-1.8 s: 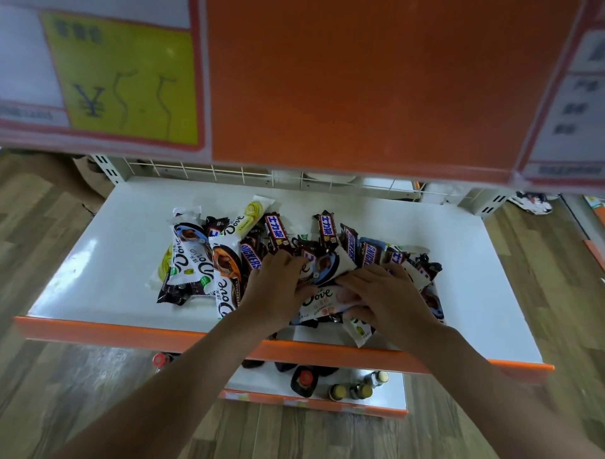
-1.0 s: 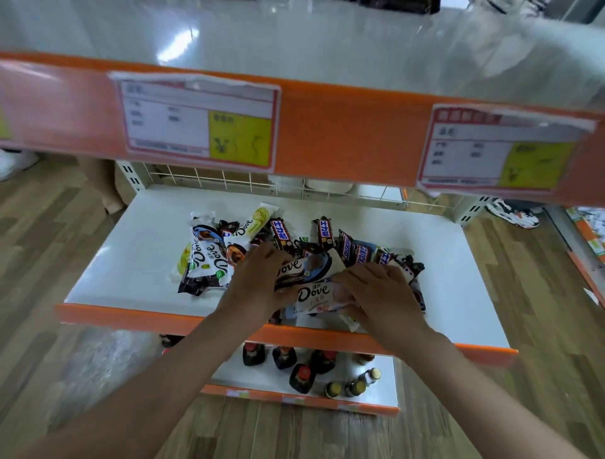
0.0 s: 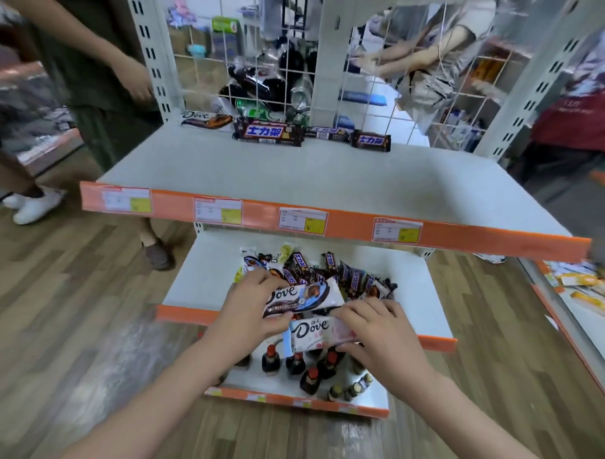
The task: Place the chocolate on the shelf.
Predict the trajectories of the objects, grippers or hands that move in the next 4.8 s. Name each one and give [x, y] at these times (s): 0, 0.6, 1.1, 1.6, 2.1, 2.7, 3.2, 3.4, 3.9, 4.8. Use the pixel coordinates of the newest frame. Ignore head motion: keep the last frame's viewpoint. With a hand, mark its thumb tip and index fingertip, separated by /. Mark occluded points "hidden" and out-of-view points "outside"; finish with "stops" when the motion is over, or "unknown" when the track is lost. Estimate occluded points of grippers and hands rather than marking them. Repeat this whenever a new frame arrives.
brown, white and blue Dove bar: [301, 297] [282, 242] [277, 177] [262, 143] [228, 144] [201, 130] [211, 126] [212, 126] [208, 124] [198, 118]
pale blue and pink Dove bar: [320, 332] [319, 280] [339, 190] [321, 152] [283, 150] [245, 146] [240, 143] [240, 142] [224, 138] [190, 123]
left hand: [293, 308]/[292, 279] [264, 257]/[266, 223] [270, 182]/[271, 157] [260, 141]/[260, 117] [221, 138]/[223, 118] [186, 128]/[189, 112] [195, 124]/[199, 104] [195, 124]/[198, 107] [187, 116]/[191, 100] [167, 106]/[171, 95]
right hand: [340, 357]/[336, 322] [343, 309]/[350, 271] [358, 209]/[361, 174] [331, 164]/[333, 138] [287, 156]/[290, 133] [244, 147]/[249, 129] [240, 145]/[245, 125] [239, 142]/[245, 124] [221, 139]/[229, 121] [203, 126]/[199, 105]

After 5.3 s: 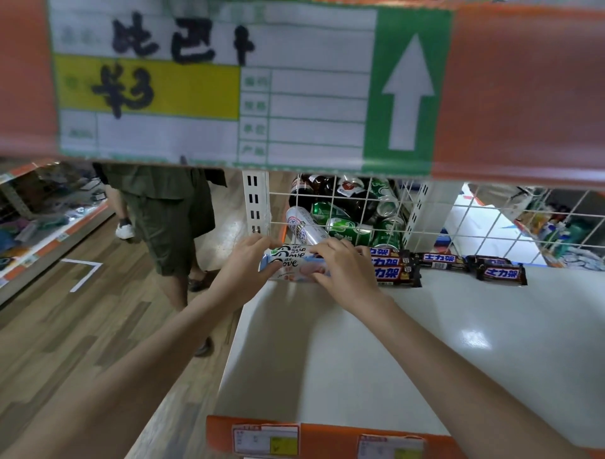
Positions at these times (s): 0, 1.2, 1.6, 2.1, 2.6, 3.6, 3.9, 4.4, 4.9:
large Snickers bar: outside outside outside outside outside outside [475, 455] outside outside
left hand: [280, 261]/[281, 244] [565, 359]/[553, 324] outside outside outside [430, 454]/[447, 435] [442, 450]/[447, 427] [436, 447]/[434, 432] outside/[436, 441]
right hand: [311, 268]/[308, 245] [581, 356]/[572, 319] outside outside outside [451, 456]/[453, 439] [456, 457]/[460, 425] [464, 453]/[459, 429] outside/[471, 431]

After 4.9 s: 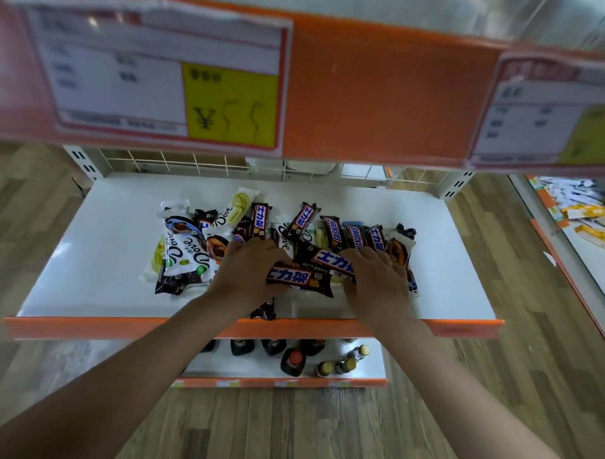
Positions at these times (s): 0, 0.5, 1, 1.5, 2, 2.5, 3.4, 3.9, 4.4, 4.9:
large Snickers bar: [296, 277] [292, 336] hidden hidden hidden outside outside outside outside outside
large Snickers bar: [329, 260] [341, 300] hidden hidden hidden outside outside outside outside outside
left hand: [293, 283]/[292, 258] [298, 338]/[297, 293] outside/[270, 326] unknown
right hand: [344, 274]/[340, 244] [364, 308]/[352, 261] [477, 369]/[431, 246] unknown

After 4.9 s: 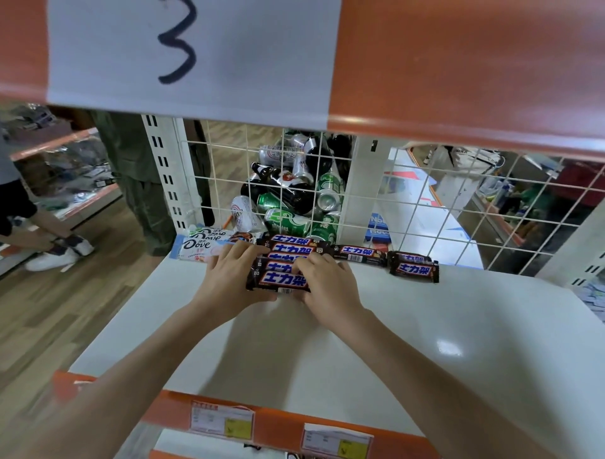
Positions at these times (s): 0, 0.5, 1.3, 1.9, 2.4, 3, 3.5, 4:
left hand: [279, 291]/[268, 243] [279, 290]/[270, 244] [341, 311]/[332, 269] outside/[412, 402] outside outside outside outside/[314, 442]
right hand: [298, 286]/[293, 268] [294, 281]/[290, 261] [400, 311]/[397, 290] [467, 454]/[462, 411] outside outside outside outside/[331, 451]

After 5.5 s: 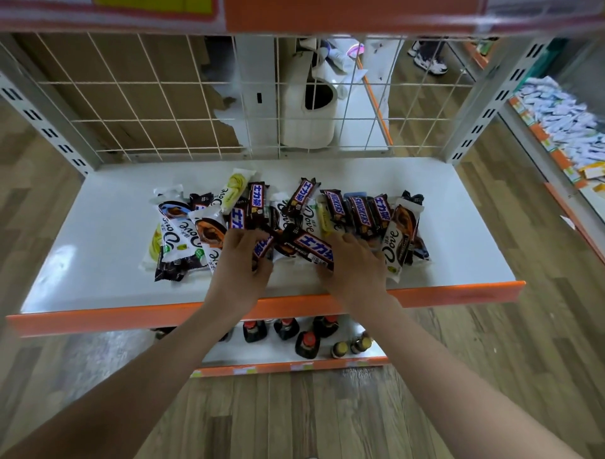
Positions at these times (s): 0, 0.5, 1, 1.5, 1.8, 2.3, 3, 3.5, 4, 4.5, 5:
large Snickers bar: [312, 247] [311, 244] [313, 242] [333, 245] [400, 262] hidden hidden outside outside outside outside
small Snickers bar: [262, 247] [274, 268] [279, 264] [289, 278] [279, 330] hidden hidden hidden outside outside outside
left hand: [266, 256]/[267, 232] [252, 267]/[285, 233] [277, 268]/[274, 242] [282, 289]/[278, 247] [259, 363]/[263, 271] unknown
right hand: [320, 262]/[329, 236] [320, 250]/[327, 229] [325, 254]/[328, 224] [348, 261]/[344, 218] [409, 280]/[386, 210] unknown

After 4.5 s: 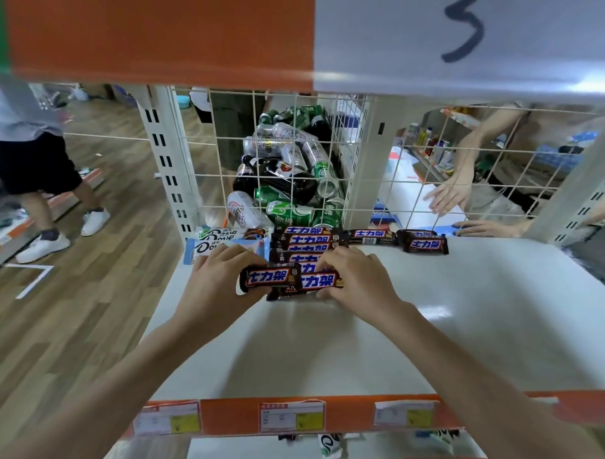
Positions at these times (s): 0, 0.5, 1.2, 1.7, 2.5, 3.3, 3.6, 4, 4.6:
large Snickers bar: [308, 282] [326, 281] [313, 284] stops
small Snickers bar: [270, 276] [290, 279] [407, 271] [438, 250] [436, 253] stops
left hand: [268, 286]/[267, 265] [288, 288]/[287, 262] [409, 275]/[405, 255] [442, 259]/[431, 239] [438, 258]/[428, 237] [431, 302]/[420, 276] [434, 343]/[423, 315] outside/[459, 417] outside
right hand: [312, 293]/[316, 267] [320, 292]/[327, 261] [451, 283]/[447, 269] [493, 273]/[483, 266] [493, 272]/[484, 267] [457, 296]/[443, 277] [469, 330]/[453, 307] [525, 450]/[501, 410] outside

